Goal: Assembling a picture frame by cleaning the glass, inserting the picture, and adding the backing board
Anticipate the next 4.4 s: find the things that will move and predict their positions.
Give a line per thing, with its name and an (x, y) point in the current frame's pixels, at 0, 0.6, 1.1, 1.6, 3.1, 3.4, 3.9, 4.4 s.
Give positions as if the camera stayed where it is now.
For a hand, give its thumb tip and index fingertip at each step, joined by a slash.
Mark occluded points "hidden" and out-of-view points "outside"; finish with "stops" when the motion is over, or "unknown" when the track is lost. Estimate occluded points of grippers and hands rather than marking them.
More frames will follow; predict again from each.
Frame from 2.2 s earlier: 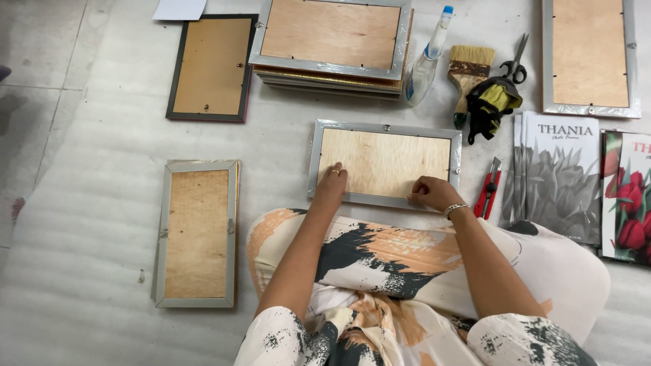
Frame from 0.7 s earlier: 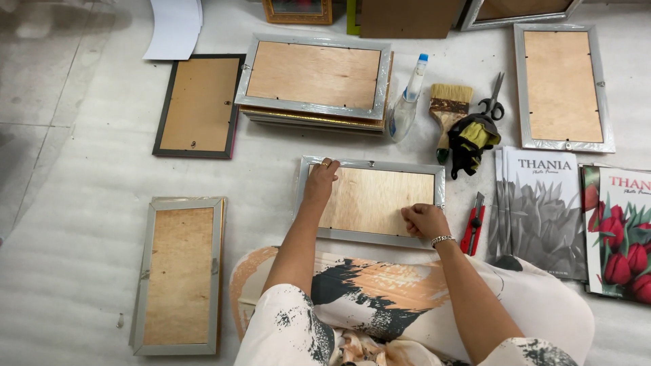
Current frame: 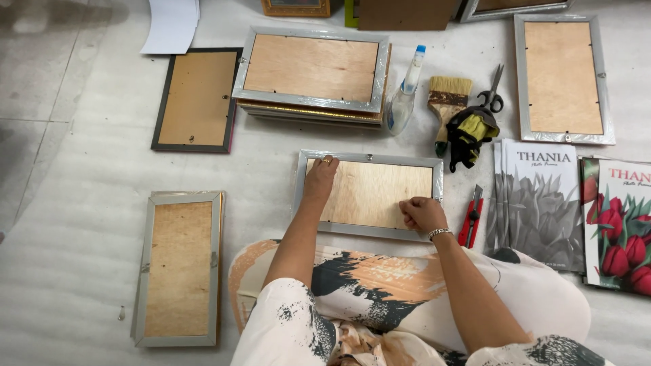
left hand: (334, 170)/(335, 165) (397, 176)/(400, 163) (396, 172)/(400, 168) (396, 169)/(401, 169) (306, 207)/(290, 204) (304, 199)/(290, 198) (309, 200)/(293, 201) (312, 202)/(293, 203)
right hand: (400, 207)/(402, 216) (400, 206)/(402, 214) (401, 206)/(403, 214) (400, 206)/(403, 214) (422, 216)/(442, 199) (436, 209)/(442, 207) (440, 149)/(442, 140) (455, 115)/(455, 110)

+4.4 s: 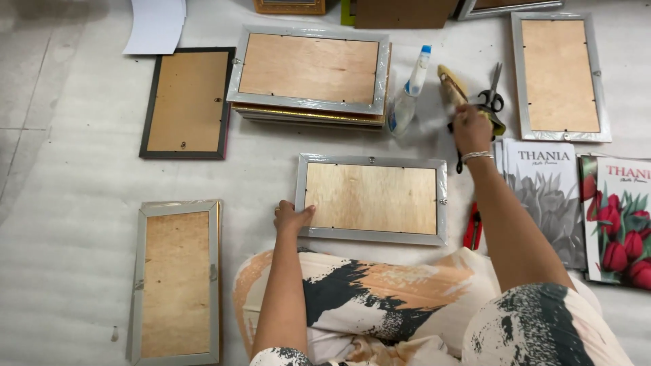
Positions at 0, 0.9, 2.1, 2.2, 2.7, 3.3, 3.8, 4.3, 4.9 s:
wide paintbrush with wooden handle: (456, 97) (486, 187) (464, 220) (455, 220) (339, 215) (331, 177) (313, 142) (392, 166) (408, 178)
left hand: (315, 207)/(294, 209) (312, 193)/(268, 194) (298, 189)/(268, 195) (296, 187)/(268, 195) (288, 189)/(270, 196) stops
right hand: (460, 116)/(459, 111) (475, 183)/(476, 167) (455, 222)/(443, 213) (444, 230)/(435, 220) (329, 223)/(325, 212) (316, 177)/(331, 176) (304, 151)/(303, 140) (390, 177)/(385, 166) (396, 169)/(407, 166)

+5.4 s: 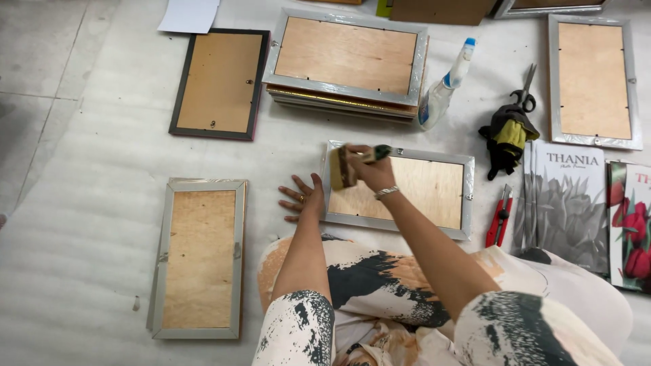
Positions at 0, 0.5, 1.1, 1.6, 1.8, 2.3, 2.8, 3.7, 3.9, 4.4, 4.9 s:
wide paintbrush with wooden handle: (355, 163) (488, 195) (352, 197) (502, 198) (461, 226) (428, 210) (403, 199) (362, 161) (349, 176) (355, 150) (437, 162)
right hand: (347, 159)/(349, 148) (479, 188)/(486, 189) (350, 196)/(349, 185) (485, 203)/(487, 187) (459, 225)/(449, 212) (434, 205)/(427, 196) (411, 196)/(399, 189) (358, 160)/(357, 150) (345, 171)/(342, 164) (343, 147)/(344, 141) (428, 155)/(435, 148)

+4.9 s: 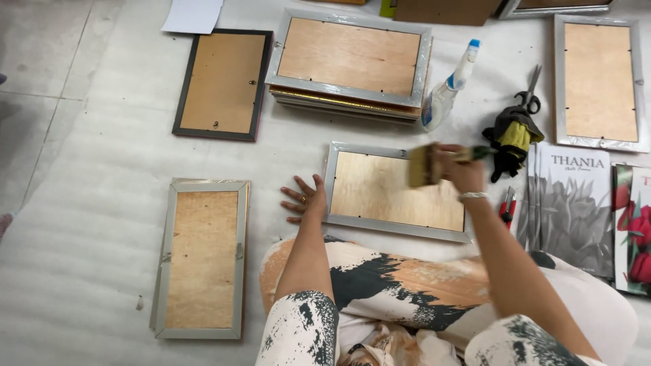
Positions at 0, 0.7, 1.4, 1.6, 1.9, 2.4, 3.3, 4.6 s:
wide paintbrush with wooden handle: (442, 162) (332, 169) (463, 211) (380, 205) (358, 199) (492, 192) (474, 93) (468, 98)
left hand: (313, 174)/(294, 180) (309, 173)/(292, 177) (312, 173)/(293, 179) (313, 172)/(294, 177) (312, 171)/(294, 177) (327, 173)/(293, 178) (335, 175)/(291, 175) (318, 173)/(313, 168)
right hand: (434, 155)/(440, 147) (327, 168)/(330, 163) (455, 205)/(464, 208) (383, 195)/(383, 193) (355, 195)/(357, 189) (485, 190)/(486, 182) (474, 116)/(462, 104) (467, 178)/(480, 171)

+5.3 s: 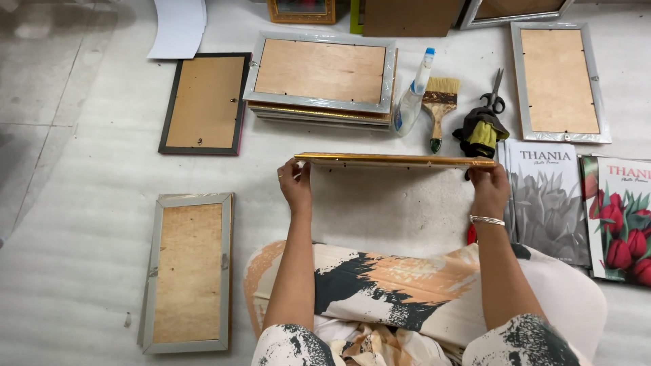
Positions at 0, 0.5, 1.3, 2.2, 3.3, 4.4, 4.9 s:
gold picture frame with grey and plywood back: (395, 163) (380, 188) (378, 194) stops
wide paintbrush with wooden handle: (438, 107) (438, 107) (438, 107) (438, 107) (438, 107) (476, 159) (480, 169)
left hand: (308, 164)/(301, 160) (294, 181)/(298, 183) (303, 204)/(300, 198) (305, 198)/(303, 202) (296, 187)/(272, 191) (303, 188)/(270, 191) (302, 187)/(271, 190)
right hand: (478, 169)/(482, 163) (456, 194)/(459, 183) (443, 201)/(449, 189) (441, 203)/(449, 188) (437, 181)/(440, 172) (487, 149)/(504, 140) (464, 167)/(465, 157)

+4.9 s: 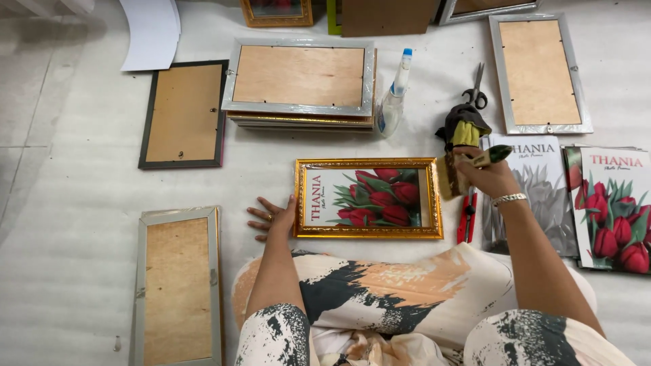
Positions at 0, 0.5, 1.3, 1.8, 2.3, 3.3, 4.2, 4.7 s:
wide paintbrush with wooden handle: (468, 168) (454, 144) (428, 212) (311, 192) (326, 149) (407, 165) (384, 206) (353, 208)
right hand: (452, 167)/(453, 156) (439, 146)/(449, 141) (421, 222)/(408, 215) (304, 198)/(299, 186) (311, 156)/(314, 148) (407, 174)/(399, 163) (386, 199)/(375, 193) (351, 206)/(344, 200)

